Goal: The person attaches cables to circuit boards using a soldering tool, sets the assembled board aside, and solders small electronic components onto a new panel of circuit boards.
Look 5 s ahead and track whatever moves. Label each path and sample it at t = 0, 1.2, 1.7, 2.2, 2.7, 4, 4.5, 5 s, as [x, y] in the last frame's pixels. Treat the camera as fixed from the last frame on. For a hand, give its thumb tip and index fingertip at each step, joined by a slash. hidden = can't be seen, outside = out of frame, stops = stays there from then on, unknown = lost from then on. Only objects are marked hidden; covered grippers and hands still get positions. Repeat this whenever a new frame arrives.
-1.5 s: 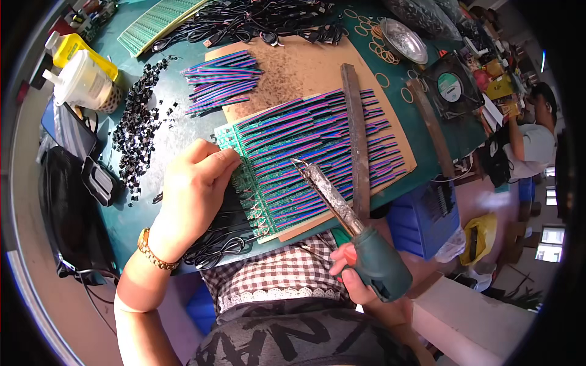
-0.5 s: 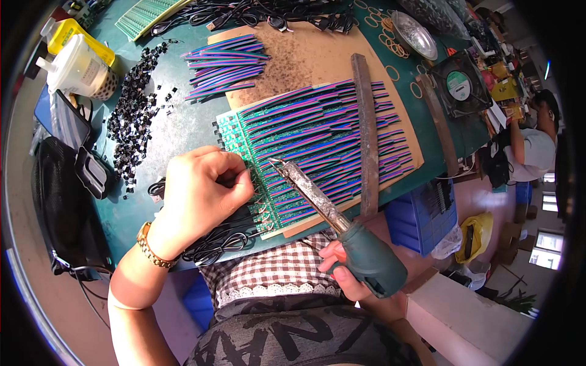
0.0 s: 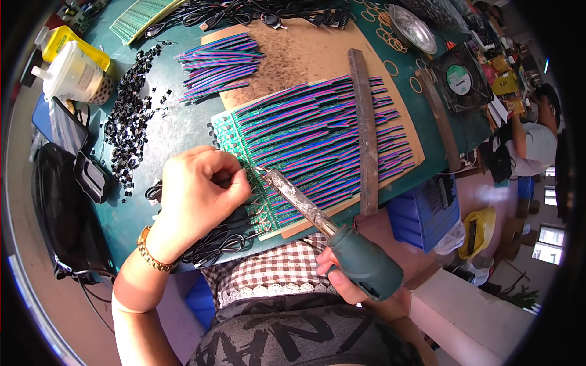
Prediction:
green soldering gun: [346, 243] [354, 237] [364, 239] [362, 238] [342, 242] [334, 239] [342, 241] [349, 238]
right hand: [333, 271]/[328, 253] [331, 271]/[329, 248] [338, 271]/[338, 249] [338, 272]/[336, 252] [328, 275]/[324, 257] [322, 277]/[321, 259] [327, 276]/[323, 263] [333, 272]/[331, 255]

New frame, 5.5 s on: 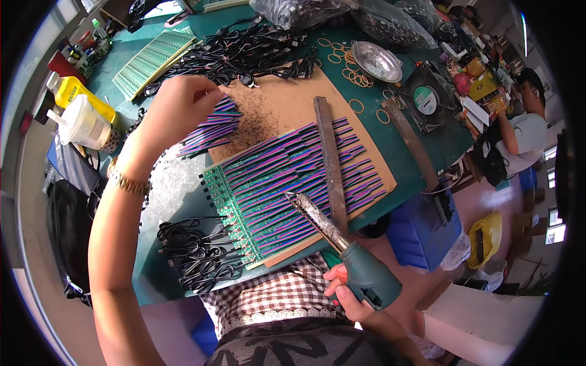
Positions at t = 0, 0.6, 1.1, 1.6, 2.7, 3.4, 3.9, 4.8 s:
green soldering gun: [355, 257] [362, 257] [333, 237] [307, 212] [320, 261] [314, 268] [338, 261] [313, 260]
black USB cable: hidden [184, 99] [182, 227] [179, 232] [163, 232] [163, 233] [163, 235] [209, 208]
left hand: [220, 103]/[214, 107] [174, 51]/[189, 55] [203, 224]/[205, 224] [242, 272]/[244, 266] [222, 213]/[222, 211] [226, 214]/[223, 214] [228, 215]/[224, 216] [224, 209]/[222, 208]
right hand: [337, 290]/[332, 279] [344, 286]/[343, 267] [304, 286]/[306, 255] [259, 274]/[273, 233] [306, 301]/[303, 291] [304, 295]/[301, 296] [316, 296]/[313, 271] [303, 300]/[300, 281]

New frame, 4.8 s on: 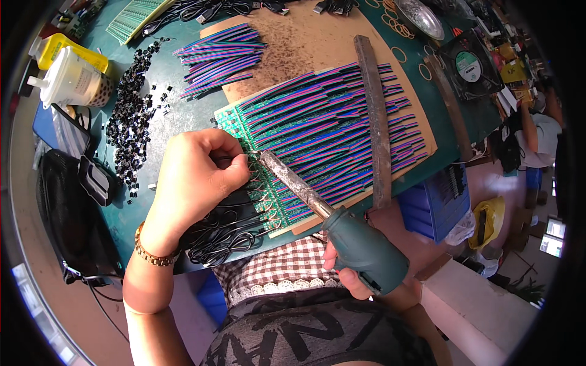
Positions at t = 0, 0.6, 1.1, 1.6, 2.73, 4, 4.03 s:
green soldering gun: [342, 225] [359, 221] [378, 210] [392, 220] [366, 178] [380, 187] [379, 191]
black USB cable: [220, 161] [223, 161] [203, 173] [182, 187] hidden hidden hidden
black USB cable: hidden hidden hidden outside [222, 265] [206, 153] [208, 154]
left hand: [240, 162]/[237, 161] [241, 162]/[234, 161] [235, 137]/[220, 133] outside [283, 221]/[272, 222] [226, 153]/[221, 156] [229, 153]/[224, 155]
right hand: [327, 271]/[326, 249] [343, 280]/[337, 238] [354, 254]/[352, 245] [370, 258]/[366, 239] [289, 239]/[307, 204] [349, 243]/[355, 198] [350, 247]/[354, 206]

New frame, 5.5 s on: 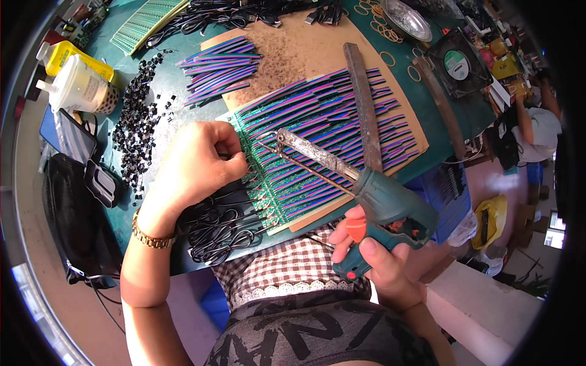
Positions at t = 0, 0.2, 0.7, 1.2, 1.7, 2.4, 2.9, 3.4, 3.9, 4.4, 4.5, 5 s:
green soldering gun: [374, 188] [381, 188] [371, 191] [329, 201] [329, 201] [362, 201] [327, 205] [350, 202] [370, 203] [397, 198] [399, 199] [413, 202]
black USB cable: [224, 156] [221, 159] [217, 157] [213, 156] [212, 157] [179, 176] [155, 192] [155, 195] [157, 194] [177, 190] [177, 190] hidden
left hand: [239, 161]/[230, 158] [237, 159]/[231, 158] [236, 156]/[235, 155] [234, 156]/[233, 157] [232, 157]/[231, 158] [229, 167]/[235, 153] [226, 177]/[237, 155] [226, 173]/[239, 153] [226, 174]/[237, 154] [224, 67]/[229, 56] [233, 17]/[235, 12] outside
right hand: [365, 242]/[353, 211] [367, 241]/[356, 217] [356, 241]/[346, 210] [327, 252]/[325, 225] [325, 254]/[328, 235] [348, 244]/[346, 226] [324, 251]/[323, 234] [337, 247]/[332, 228] [355, 247]/[348, 218] [377, 237]/[371, 213] [380, 238]/[376, 212] [394, 236]/[390, 213]

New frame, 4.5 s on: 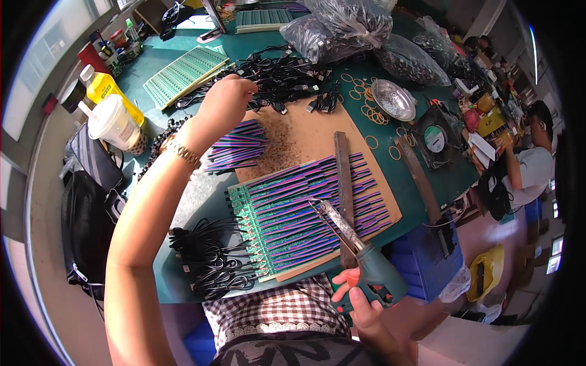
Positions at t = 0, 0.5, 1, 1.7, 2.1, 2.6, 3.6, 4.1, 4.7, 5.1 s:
green soldering gun: [370, 260] [382, 262] [376, 264] [325, 205] [325, 206] [328, 220] [321, 260] [329, 258] [336, 255] [317, 262]
black USB cable: hidden [248, 89] [212, 103] [202, 229] [200, 232] [213, 223] [178, 234] [178, 235] [219, 206] [222, 204]
left hand: [250, 100]/[252, 95] [255, 72]/[247, 76] [221, 46]/[227, 51] [247, 243]/[246, 244] [260, 255]/[262, 251] [214, 197]/[221, 190] [238, 210]/[235, 209] [237, 209]/[234, 207] [239, 210]/[235, 211] [236, 214]/[235, 210]
right hand: [352, 290]/[350, 270] [364, 289]/[362, 271] [357, 292]/[355, 273] [275, 265]/[294, 228] [275, 256]/[294, 225] [302, 270]/[310, 239] [304, 293]/[304, 286] [306, 293]/[306, 278] [312, 288]/[313, 283] [304, 297]/[305, 286]

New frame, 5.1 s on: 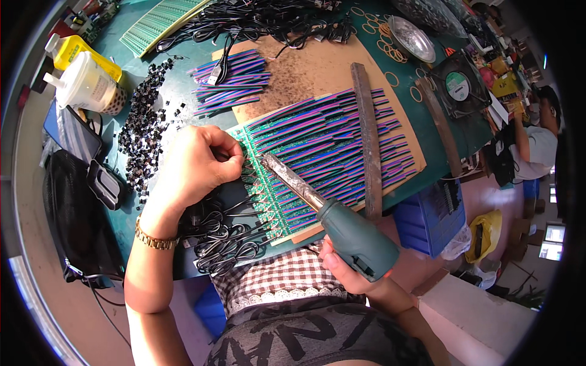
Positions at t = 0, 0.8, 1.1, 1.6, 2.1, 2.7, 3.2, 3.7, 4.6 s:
green soldering gun: [336, 218] [354, 212] [367, 210] [385, 217] [386, 212] [360, 172] [371, 156] [364, 160] [368, 188]
black USB cable: [218, 154] [219, 155] [219, 155] [196, 181] stops
black USB cable: [221, 68] [221, 68] [221, 68] [220, 60] [154, 131] [205, 236] [266, 224] [264, 236] [234, 284]
left hand: [236, 164]/[234, 160] [236, 165]/[234, 162] [239, 165]/[235, 161] [241, 17]/[239, 19] [181, 63]/[184, 75] [254, 178]/[253, 183] [291, 224]/[291, 219] [293, 233]/[292, 235] [299, 235]/[297, 242]
right hand: [322, 261]/[323, 247] [333, 254]/[333, 243] [343, 252]/[344, 234] [358, 256]/[364, 229] [359, 251]/[364, 226] [310, 244]/[324, 199] [310, 218]/[332, 178] [322, 228]/[330, 184] [317, 236]/[311, 227]

